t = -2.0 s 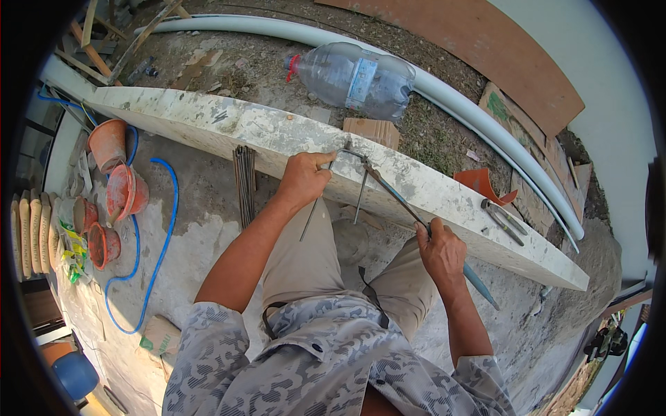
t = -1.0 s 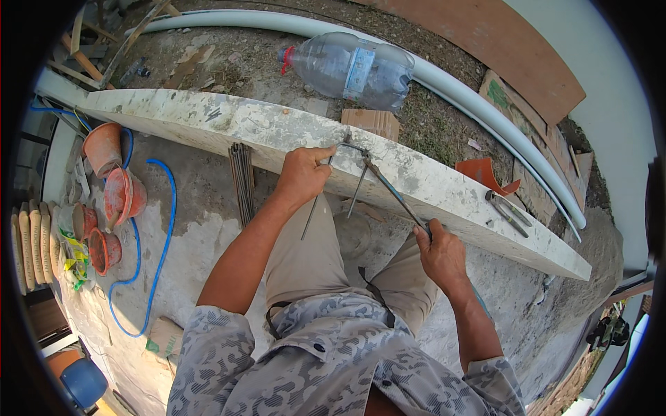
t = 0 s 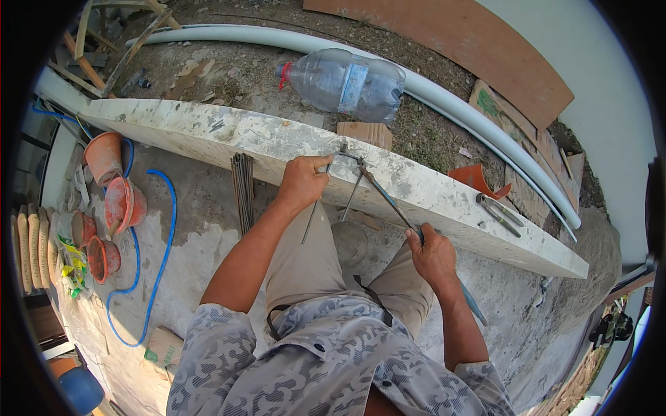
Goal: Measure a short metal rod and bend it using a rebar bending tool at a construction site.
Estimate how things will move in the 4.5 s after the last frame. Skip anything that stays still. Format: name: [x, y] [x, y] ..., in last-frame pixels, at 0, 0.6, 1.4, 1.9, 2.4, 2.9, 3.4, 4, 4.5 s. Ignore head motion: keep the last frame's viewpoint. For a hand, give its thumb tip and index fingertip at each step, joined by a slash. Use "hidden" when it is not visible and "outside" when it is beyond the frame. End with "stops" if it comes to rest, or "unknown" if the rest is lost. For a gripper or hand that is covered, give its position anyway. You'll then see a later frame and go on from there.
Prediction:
short bent metal rod: [349, 156] [349, 167] [341, 140] [342, 126] [342, 124] [355, 105] [328, 151] [324, 149] [321, 147]
rebar bending tool: [416, 232] [429, 245] [457, 226] [445, 225] [433, 229] [404, 220] [409, 155] [526, 241] [496, 282]
left hand: [324, 176]/[331, 158] [351, 173]/[343, 154] [317, 178]/[332, 175] [315, 164]/[339, 173] [330, 169]/[341, 159] [331, 152]/[337, 136] [336, 171]/[340, 177] [320, 167]/[324, 177] [293, 185]/[293, 190]
right hand: [407, 234]/[423, 241] [402, 236]/[410, 241] [420, 199]/[417, 202] [404, 204]/[405, 209] [397, 208]/[399, 210] [377, 207]/[379, 209] [396, 162]/[402, 162] [497, 229]/[501, 229] [484, 276]/[482, 272]

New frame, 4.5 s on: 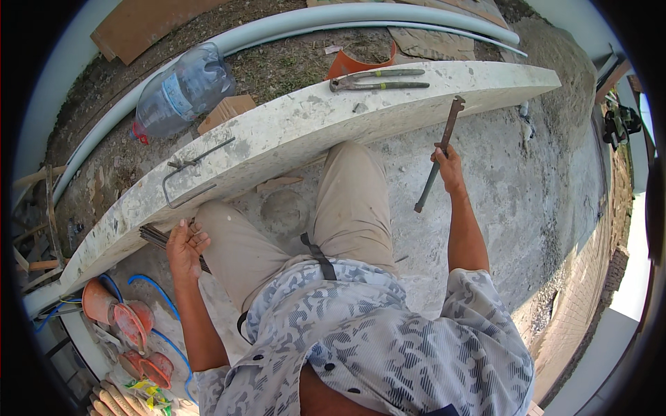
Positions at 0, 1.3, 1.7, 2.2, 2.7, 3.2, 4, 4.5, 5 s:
rebar bending tool: [440, 154] [414, 182] stops
green tape measure: hidden hidden [377, 189] [282, 222] [299, 200] [313, 133] [314, 111] stops
left hand: [182, 219]/[189, 220] [226, 235]/[228, 236] [303, 205]/[307, 205] [272, 223]/[274, 218] [237, 218]/[240, 218] [166, 202]/[181, 203] [180, 189]/[189, 193] stops
right hand: [437, 149]/[434, 147] [396, 236]/[400, 233] [380, 196]/[374, 171] [271, 248]/[265, 204] [305, 207]/[293, 182] [307, 141]/[304, 127] [311, 120]/[307, 108] stops

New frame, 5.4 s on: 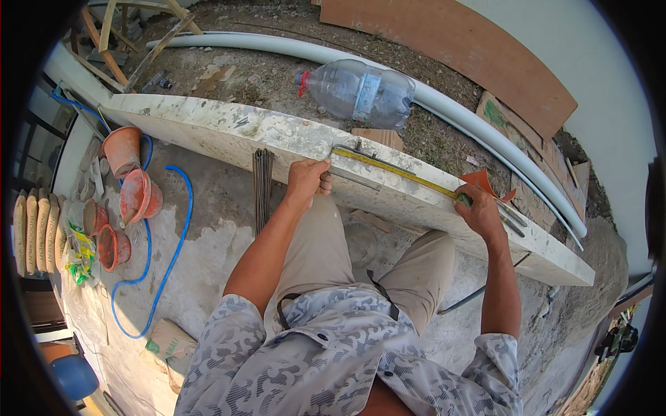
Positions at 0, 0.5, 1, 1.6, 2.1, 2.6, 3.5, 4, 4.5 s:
short bent metal rod: [338, 150] [338, 149] [340, 149] [337, 148] [331, 148] [340, 147] [350, 152] [359, 155] [359, 155]
rebar bending tool: [479, 292] [479, 292] [479, 292] [479, 292] [479, 292] [479, 292] [508, 280] [497, 192] [467, 168]
green tape measure: [464, 200] [463, 199] [479, 227] hidden hidden hidden hidden hidden hidden
left hand: [329, 160]/[328, 169] [329, 159]/[328, 169] [328, 159]/[328, 168] [325, 159]/[324, 166] [321, 159]/[320, 167] [328, 169]/[322, 140] [339, 180]/[342, 146] [344, 181]/[348, 146] [346, 183]/[348, 147]
right hand: [459, 204]/[460, 194] [458, 204]/[461, 194] [475, 230]/[483, 203] [424, 310]/[426, 308] [443, 296]/[450, 295] [509, 263]/[525, 271] [507, 272]/[510, 275] [487, 194]/[489, 186] [462, 172]/[469, 175]

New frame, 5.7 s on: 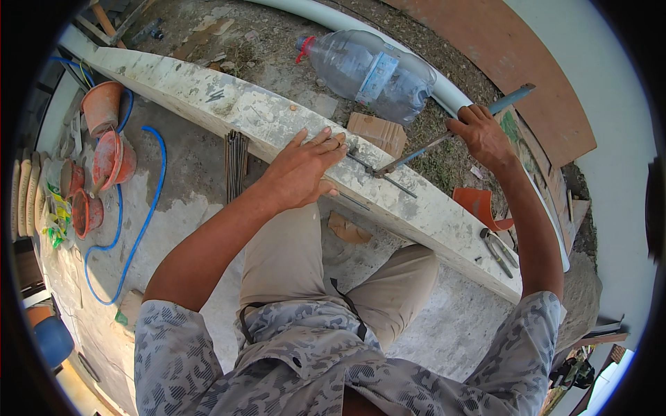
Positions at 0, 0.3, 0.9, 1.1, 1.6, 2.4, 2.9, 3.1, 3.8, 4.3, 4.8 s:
rebar bending tool: [458, 130] [450, 123] [452, 134] [453, 134] [460, 156] [417, 253] [419, 251] [415, 253] [415, 252] [446, 253] [427, 266]
right hand: [465, 133]/[454, 126] [458, 124]/[448, 120] [459, 133]/[450, 127] [451, 135]/[455, 129] [447, 164]/[466, 153] [411, 249]/[426, 267] [410, 248]/[424, 263] [405, 250]/[419, 267] [405, 247]/[417, 263] [439, 258]/[439, 275] [427, 274]/[424, 290]

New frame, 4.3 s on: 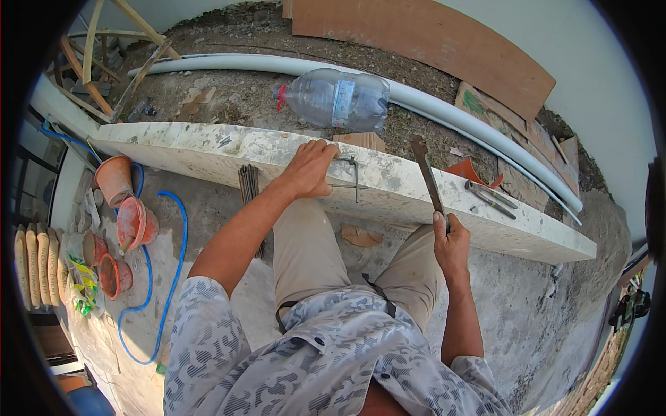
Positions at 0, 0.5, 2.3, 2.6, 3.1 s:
short bent metal rod: [346, 166] [343, 151] [340, 182] [347, 170] [352, 167]
rebar bending tool: [441, 213] [434, 234] [430, 234] [440, 224] [449, 170]
left hand: [325, 184]/[333, 155] [338, 173]/[322, 142] [325, 178]/[318, 178] [350, 183]/[327, 157] [354, 189]/[328, 154]
right hand: [433, 214]/[442, 232] [432, 236]/[437, 254] [425, 233]/[436, 249] [431, 222]/[444, 232] [439, 179]/[447, 167]

